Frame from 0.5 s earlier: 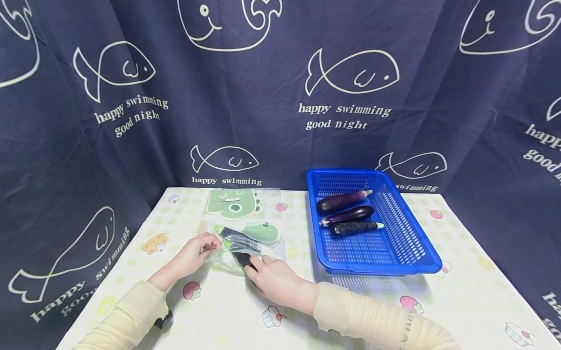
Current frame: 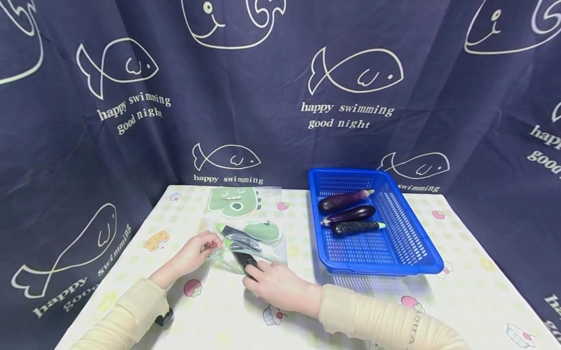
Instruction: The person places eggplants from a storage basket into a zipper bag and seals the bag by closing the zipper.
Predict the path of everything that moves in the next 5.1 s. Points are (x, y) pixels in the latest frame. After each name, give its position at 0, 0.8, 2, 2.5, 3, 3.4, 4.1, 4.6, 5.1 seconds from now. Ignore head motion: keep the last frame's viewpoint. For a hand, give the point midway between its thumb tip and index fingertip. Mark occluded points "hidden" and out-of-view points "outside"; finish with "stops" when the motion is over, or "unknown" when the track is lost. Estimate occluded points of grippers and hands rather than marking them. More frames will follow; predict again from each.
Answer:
dark eggplant with green stem: (244, 258) (243, 258) (237, 250) stops
right hand: (257, 289) (258, 287) (250, 273) (249, 272) (250, 272) (252, 276) (260, 275) (277, 257) (295, 236)

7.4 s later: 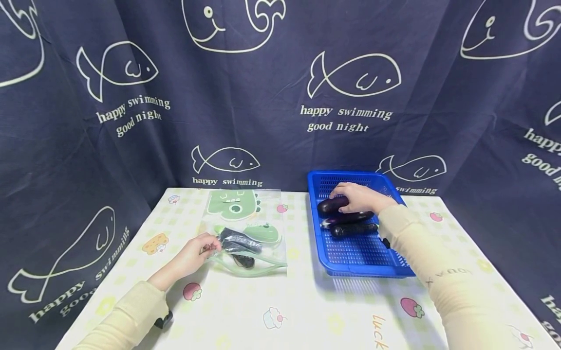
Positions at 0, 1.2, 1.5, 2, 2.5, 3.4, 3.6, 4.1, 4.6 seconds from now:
glossy purple eggplant: (347, 218) (348, 215) (347, 215) (346, 216) (346, 212) (350, 209) stops
right hand: (341, 205) (352, 219) (350, 220) (350, 220) (350, 216) (352, 212) (352, 210) (349, 205) (343, 206)

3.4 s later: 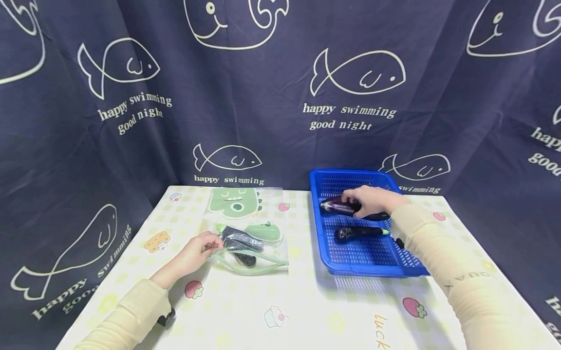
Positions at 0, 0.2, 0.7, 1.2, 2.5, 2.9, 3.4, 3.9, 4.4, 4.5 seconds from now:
glossy purple eggplant: (354, 210) (355, 209) (354, 203) (349, 205) (319, 222) (308, 231) (301, 245) (289, 255) (277, 262) (275, 263)
right hand: (354, 211) (355, 209) (352, 204) (345, 205) (316, 224) (306, 233) (298, 247) (285, 254) (274, 259) (272, 261)

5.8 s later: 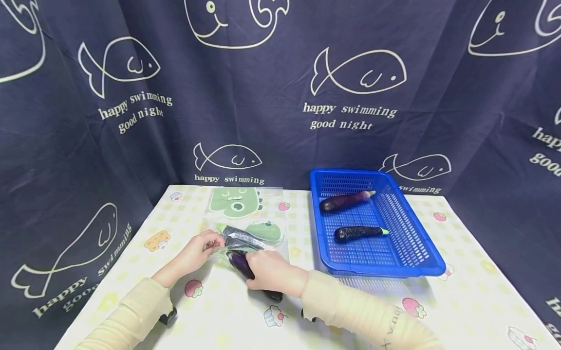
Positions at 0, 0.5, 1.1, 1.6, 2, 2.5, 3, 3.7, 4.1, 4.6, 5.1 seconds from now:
glossy purple eggplant: (255, 275) (249, 272) (250, 268) (251, 267) (251, 267) (252, 267) (252, 267) (246, 262) (242, 259) (238, 253) (239, 252)
right hand: (254, 277) (249, 274) (255, 270) (258, 275) (261, 288) (266, 297) (269, 296) (262, 289) (258, 283) (253, 275) (256, 272)

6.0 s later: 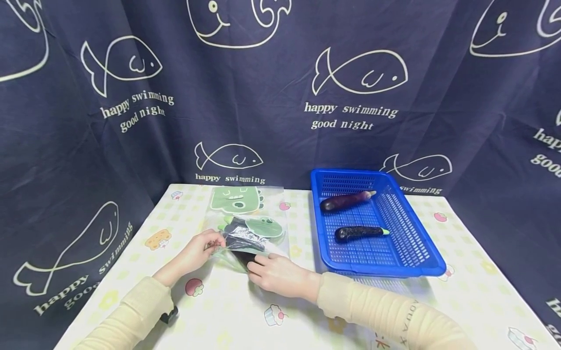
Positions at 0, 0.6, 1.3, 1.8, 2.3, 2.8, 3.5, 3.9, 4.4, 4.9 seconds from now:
glossy purple eggplant: (241, 254) (237, 250) (231, 242) stops
right hand: (260, 277) (255, 273) (249, 264) (250, 264) (262, 262) (274, 247) (301, 233) (315, 225) (332, 216) (341, 219)

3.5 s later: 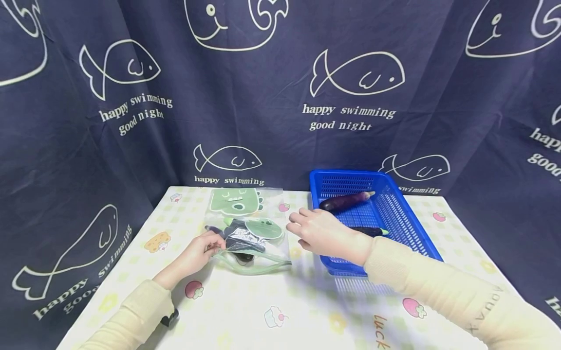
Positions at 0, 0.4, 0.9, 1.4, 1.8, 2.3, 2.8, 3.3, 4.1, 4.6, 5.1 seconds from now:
right hand: (300, 234) (314, 226) (332, 217) (340, 219) (344, 220) (357, 226) (364, 230) (364, 231) (363, 233) (363, 231) (358, 227)

